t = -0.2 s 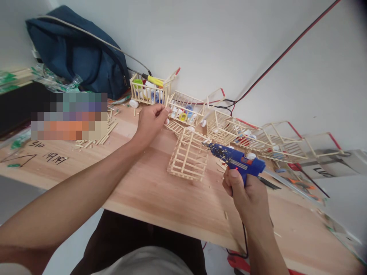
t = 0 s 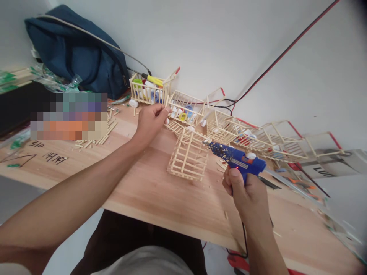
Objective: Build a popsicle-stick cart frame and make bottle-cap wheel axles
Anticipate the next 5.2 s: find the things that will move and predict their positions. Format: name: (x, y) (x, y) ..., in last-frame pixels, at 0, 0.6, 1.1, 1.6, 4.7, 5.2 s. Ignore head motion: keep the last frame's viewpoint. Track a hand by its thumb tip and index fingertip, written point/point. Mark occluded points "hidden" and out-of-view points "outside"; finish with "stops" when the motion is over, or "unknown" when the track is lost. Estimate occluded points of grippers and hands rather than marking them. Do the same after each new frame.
blue hot glue gun: (239, 160) (266, 166) (242, 177) (237, 175) (239, 190) (242, 195)
right hand: (231, 169)/(232, 186) (263, 173)/(241, 177) (233, 188)/(231, 203) (229, 187)/(229, 201) (232, 200)/(233, 216) (234, 207)/(234, 221)

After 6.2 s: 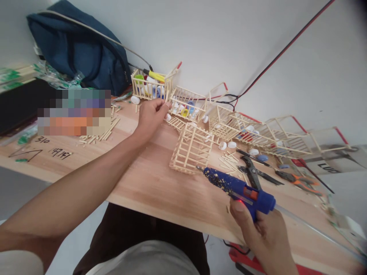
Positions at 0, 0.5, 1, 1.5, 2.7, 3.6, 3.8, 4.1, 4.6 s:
blue hot glue gun: (242, 191) (242, 193) (242, 193) (242, 194) (241, 194) (246, 186) (247, 184) (241, 184) (240, 185)
right hand: (232, 203)/(236, 219) (232, 205)/(240, 226) (233, 204)/(230, 208) (231, 206)/(229, 208) (232, 206)/(234, 217) unknown

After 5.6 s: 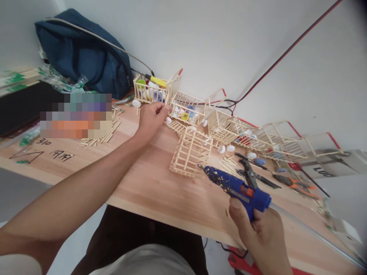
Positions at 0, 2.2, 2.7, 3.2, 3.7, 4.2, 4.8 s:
blue hot glue gun: (239, 190) hidden hidden (286, 209) (241, 187) (238, 186) (238, 186)
thin wooden stick: (167, 101) hidden hidden hidden (154, 100) (153, 101) (151, 100)
left hand: (168, 107)/(168, 117) (342, 272)/(357, 249) outside (303, 236)/(337, 210) (156, 105)/(162, 106) (154, 105)/(159, 105) (154, 103)/(157, 104)

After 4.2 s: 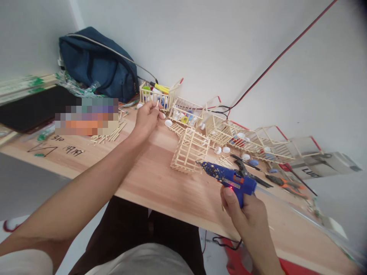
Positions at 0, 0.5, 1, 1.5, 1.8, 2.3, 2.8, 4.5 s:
blue hot glue gun: (232, 179) (232, 179) (231, 180) (231, 181) (232, 182) (233, 187) (231, 187) (310, 189)
thin wooden stick: (157, 105) (156, 104) (154, 103) (145, 99) (146, 99) (128, 94) (134, 96) (144, 109)
left hand: (158, 108)/(163, 108) (158, 107)/(161, 107) (157, 107)/(159, 107) (149, 103)/(152, 101) (149, 103)/(152, 101) (131, 89)/(133, 90) (137, 93)/(138, 93) (142, 98)/(142, 98)

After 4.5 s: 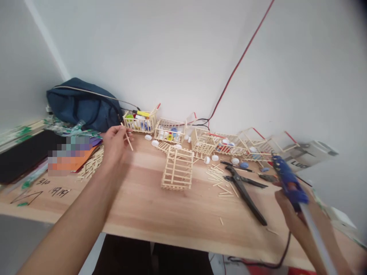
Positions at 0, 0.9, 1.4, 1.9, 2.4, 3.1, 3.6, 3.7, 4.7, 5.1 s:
blue hot glue gun: (291, 186) (292, 200) (293, 207) stops
thin wooden stick: (127, 137) (140, 138) (154, 147) (167, 151) (185, 159) (191, 162) (189, 165) (188, 165) (185, 167) (183, 168)
left hand: (124, 128)/(124, 129) (140, 130)/(134, 123) (153, 135)/(147, 129) (177, 152)/(165, 143) (200, 155)/(179, 142) (165, 142)/(164, 140) (163, 144)/(165, 142) (164, 145)/(167, 144) (173, 157)/(180, 156) (170, 162)/(183, 166)

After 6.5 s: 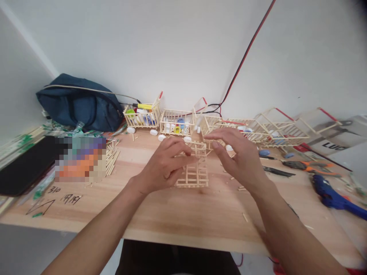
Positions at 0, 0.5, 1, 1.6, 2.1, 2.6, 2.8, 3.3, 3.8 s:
left hand: (182, 163)/(200, 164) (174, 152)/(189, 153) (174, 152)/(189, 153) (174, 150)/(188, 150) (173, 150)/(190, 147) (192, 165)/(205, 154) (192, 166)/(205, 153) (191, 165)/(202, 158) (190, 163)/(201, 159)
right hand: (214, 144)/(205, 140) (207, 177)/(199, 169) (204, 178)/(197, 170) (212, 189)/(206, 156) (201, 197)/(193, 164) (200, 195)/(192, 165) (201, 195)/(193, 166) (209, 199)/(197, 181) (207, 197)/(197, 182)

